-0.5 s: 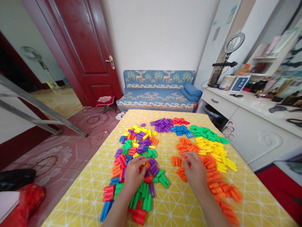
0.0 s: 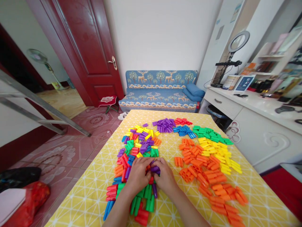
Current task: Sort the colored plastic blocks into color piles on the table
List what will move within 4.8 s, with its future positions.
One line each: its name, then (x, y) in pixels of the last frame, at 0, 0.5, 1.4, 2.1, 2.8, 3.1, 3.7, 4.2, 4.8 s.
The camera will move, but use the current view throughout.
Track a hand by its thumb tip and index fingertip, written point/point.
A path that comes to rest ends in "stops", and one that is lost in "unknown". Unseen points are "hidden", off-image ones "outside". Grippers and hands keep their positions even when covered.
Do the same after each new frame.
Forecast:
purple plastic block: (155, 170) (161, 167) (166, 135) (165, 132) stops
green plastic block: (154, 153) (154, 153) (154, 153) (151, 157) (170, 149) (204, 131) (202, 131) hidden hidden
green plastic block: hidden hidden hidden hidden (156, 175) (156, 175) (156, 175) (155, 177) (208, 131)
left hand: (148, 172)/(156, 159) (147, 158)/(150, 152) (148, 159)/(151, 155) (145, 155)/(147, 144) (155, 167)/(157, 159) (154, 167)/(157, 159) (154, 166)/(157, 158) (147, 162)/(154, 157) (150, 161)/(154, 158)
right hand: (157, 174)/(151, 168) (162, 169)/(159, 166) (166, 136)/(168, 133) (154, 161)/(148, 153) (171, 150)/(173, 143) (202, 130)/(204, 130) (200, 133)/(199, 128) (154, 180)/(151, 173) (206, 128)/(208, 127)

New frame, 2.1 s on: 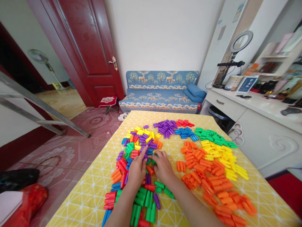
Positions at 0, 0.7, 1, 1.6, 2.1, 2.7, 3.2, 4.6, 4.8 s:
green plastic block: (152, 161) (173, 154) (207, 134) (205, 134) hidden hidden hidden hidden hidden
green plastic block: hidden (158, 181) (158, 181) (158, 181) (156, 183) (212, 134) (217, 137) hidden hidden
left hand: (146, 159)/(148, 148) (156, 173)/(158, 164) (156, 172)/(158, 164) (155, 171)/(158, 162) (148, 167)/(155, 161) (151, 166)/(155, 163) (151, 166)/(155, 163) (135, 154)/(142, 150) (142, 148)/(147, 143)
right hand: (155, 165)/(149, 157) (174, 154)/(175, 146) (206, 133)/(207, 133) (203, 136)/(202, 130) (155, 187)/(152, 178) (210, 131)/(212, 130) (222, 137)/(220, 136) (179, 173)/(177, 164) (178, 174)/(175, 166)

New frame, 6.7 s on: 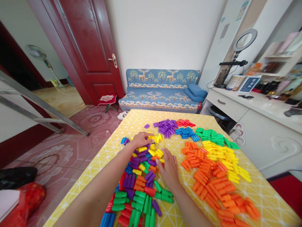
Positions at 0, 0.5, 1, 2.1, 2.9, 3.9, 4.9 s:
orange plastic block: (164, 180) (166, 190) stops
yellow plastic block: hidden (160, 148) (157, 146) (245, 168) hidden hidden hidden
yellow plastic block: hidden hidden hidden (151, 168) (155, 172) (190, 154) hidden
left hand: (153, 140)/(152, 135) (150, 165)/(150, 153) (150, 161)/(147, 151) (145, 168)/(155, 159) (149, 165)/(156, 161) stops
right hand: (158, 160)/(162, 149) (161, 157)/(156, 153) (157, 150)/(155, 143) (251, 169)/(250, 166) (156, 180)/(152, 168) (198, 156)/(195, 150) (163, 162)/(156, 155)

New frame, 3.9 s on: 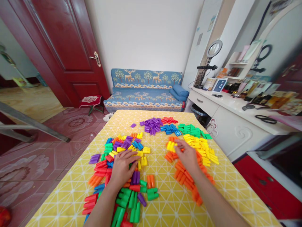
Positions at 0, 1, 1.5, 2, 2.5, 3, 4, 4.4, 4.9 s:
yellow plastic block: (147, 150) (144, 152) (143, 155) (217, 154) (215, 161) (215, 162) hidden hidden hidden
yellow plastic block: (144, 161) (144, 161) (144, 161) (144, 161) (144, 161) (137, 164) (218, 156) hidden hidden
left hand: (136, 161)/(140, 158) (136, 161)/(141, 157) (136, 161)/(140, 158) (136, 161)/(140, 158) (136, 161)/(140, 158) (134, 160)/(140, 154) (134, 160)/(140, 156) (131, 158)/(136, 154) (131, 158)/(135, 153)
right hand: (178, 147)/(176, 143) (148, 157)/(142, 152) (144, 159)/(141, 153) (214, 153)/(215, 150) (208, 159)/(209, 155) (142, 169)/(137, 161) (217, 154)/(218, 154) (154, 159)/(148, 153) (140, 159)/(136, 154)

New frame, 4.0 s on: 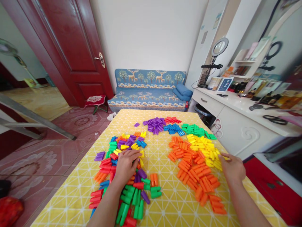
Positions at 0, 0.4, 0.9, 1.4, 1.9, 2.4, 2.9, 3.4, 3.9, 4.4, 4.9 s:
yellow plastic block: (142, 153) (142, 153) (140, 153) (142, 152) (182, 151) (147, 158) (176, 148) (215, 155) hidden hidden hidden
yellow plastic block: hidden hidden hidden hidden hidden (138, 162) (140, 161) (140, 159) (141, 158) (185, 148) hidden
left hand: (138, 158)/(143, 155) (134, 156)/(139, 153) (134, 156)/(139, 151) (139, 158)/(140, 153) (138, 157)/(141, 159) (142, 162)/(145, 153) (142, 163)/(144, 159) (139, 162)/(143, 154) (139, 162)/(142, 151) (141, 161)/(144, 153) (141, 160)/(144, 158)
right hand: (222, 155)/(223, 155) (157, 158)/(152, 152) (143, 157)/(139, 153) (144, 153)/(144, 154) (184, 153)/(185, 151) (146, 161)/(147, 159) (175, 152)/(178, 148) (217, 154)/(219, 152) (161, 159)/(159, 151) (188, 151)/(190, 147) unknown

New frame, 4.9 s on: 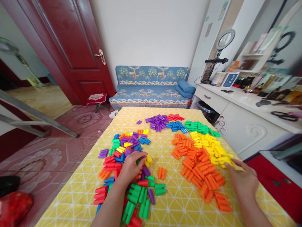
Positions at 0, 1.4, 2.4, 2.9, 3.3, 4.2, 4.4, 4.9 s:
orange plastic block: hidden hidden hidden (138, 163) (152, 146) hidden hidden hidden
yellow plastic block: hidden hidden hidden hidden (150, 161) (149, 161) (150, 157) (222, 151)
left hand: (145, 157)/(148, 155) (145, 158)/(149, 157) (138, 152)/(138, 142) (137, 156)/(140, 144) (138, 154)/(140, 144) (147, 164)/(148, 156) (145, 160)/(147, 154) (145, 160)/(146, 154)

